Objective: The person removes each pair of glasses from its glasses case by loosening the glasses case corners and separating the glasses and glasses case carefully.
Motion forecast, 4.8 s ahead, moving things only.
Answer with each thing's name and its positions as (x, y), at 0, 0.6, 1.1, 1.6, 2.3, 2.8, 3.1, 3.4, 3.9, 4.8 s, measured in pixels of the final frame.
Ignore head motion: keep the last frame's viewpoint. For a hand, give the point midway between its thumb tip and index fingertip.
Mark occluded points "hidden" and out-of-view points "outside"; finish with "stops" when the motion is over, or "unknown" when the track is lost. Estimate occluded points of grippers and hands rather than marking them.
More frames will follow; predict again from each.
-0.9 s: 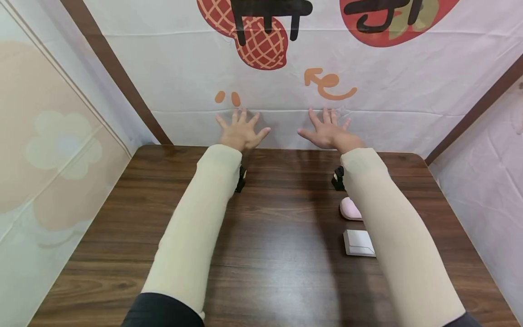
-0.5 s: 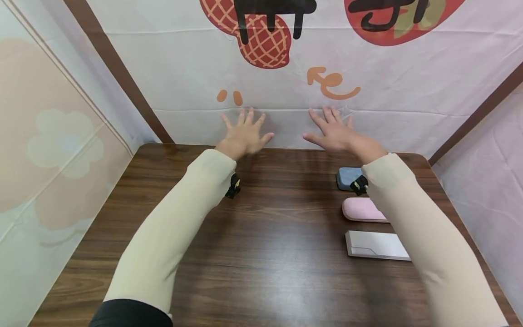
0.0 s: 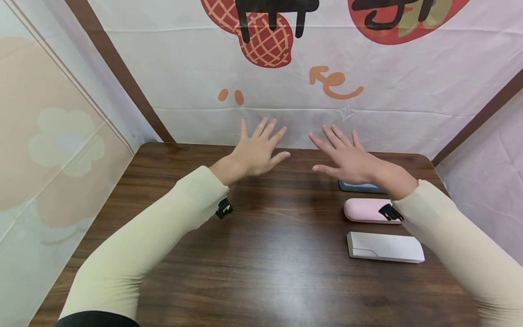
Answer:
white glasses case: (385, 247) (385, 247) (385, 247) (385, 247) (385, 244) (383, 244) (381, 244) (379, 243) (377, 240) (354, 221)
left hand: (278, 140) (289, 169) (324, 198) (350, 221) (360, 244) (356, 247) (355, 248) (355, 246) (351, 243) (325, 223)
right hand: (301, 151) (318, 180) (345, 199) (373, 231) (384, 247) (382, 250) (382, 251) (381, 250) (378, 247) (355, 227)

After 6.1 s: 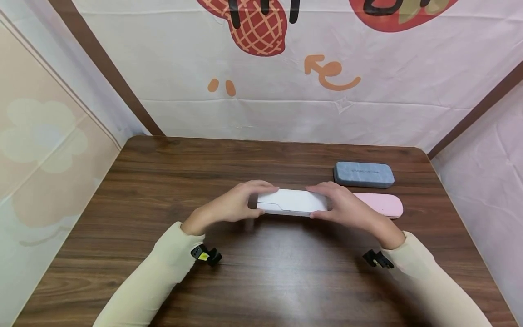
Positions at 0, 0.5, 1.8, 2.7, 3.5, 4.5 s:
white glasses case: (292, 203) (279, 200) stops
left hand: (261, 200) (248, 199) stops
right hand: (297, 202) (283, 199) (281, 201) (281, 200) (281, 201) (282, 195)

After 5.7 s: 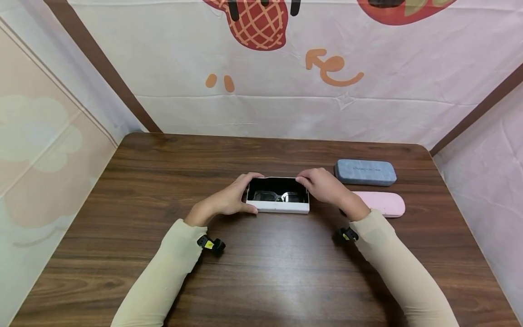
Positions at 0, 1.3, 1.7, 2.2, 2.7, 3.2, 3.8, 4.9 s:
right hand: (285, 180) (285, 174) (272, 189) (267, 195) (267, 197) (268, 194) (268, 193) (271, 190)

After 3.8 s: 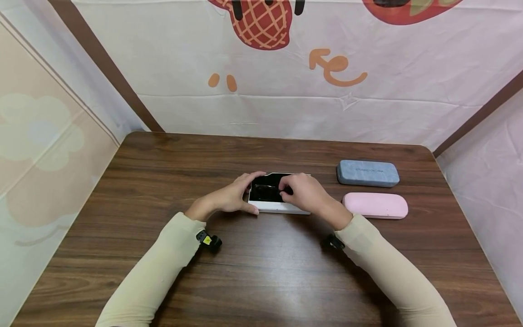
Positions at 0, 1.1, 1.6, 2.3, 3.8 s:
tortoiseshell sunglasses: (279, 191) (280, 190) (276, 203) (260, 231) (238, 244)
right hand: (270, 193) (273, 191) (270, 204) (256, 231) (231, 242)

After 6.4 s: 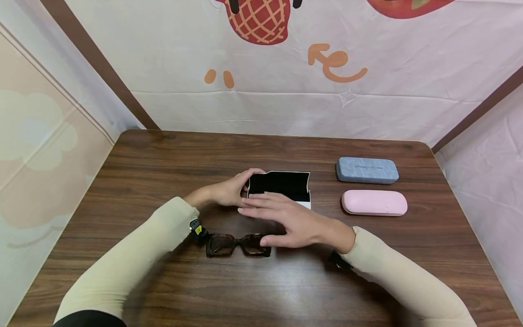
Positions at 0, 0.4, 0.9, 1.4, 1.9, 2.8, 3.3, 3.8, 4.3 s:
white glasses case: (279, 188) (278, 193) (278, 193) (279, 194) (278, 193) (279, 195) (279, 197) stops
left hand: (251, 189) (251, 191) (251, 191) (251, 191) (251, 191) (249, 189) (250, 193) (250, 200) (250, 201)
right hand: (239, 226) (252, 201) (271, 171) (285, 161) (290, 166) (289, 174) (288, 185) (286, 195) (285, 198)

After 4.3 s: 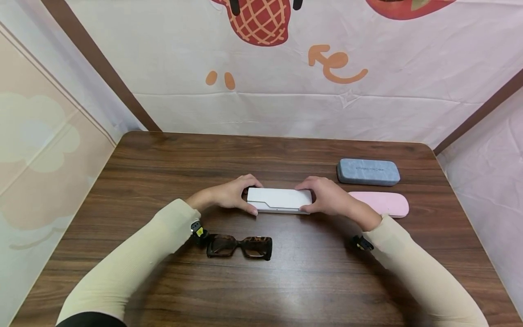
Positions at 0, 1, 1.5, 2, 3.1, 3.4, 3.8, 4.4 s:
white glasses case: (279, 201) (279, 201) (279, 201) (279, 201) (254, 167) (248, 158) (243, 155) (239, 148)
left hand: (251, 202) (251, 202) (250, 201) (250, 202) (225, 165) (221, 156) (216, 152) (214, 147)
right hand: (286, 200) (286, 200) (286, 200) (285, 200) (261, 165) (256, 156) (249, 153) (248, 146)

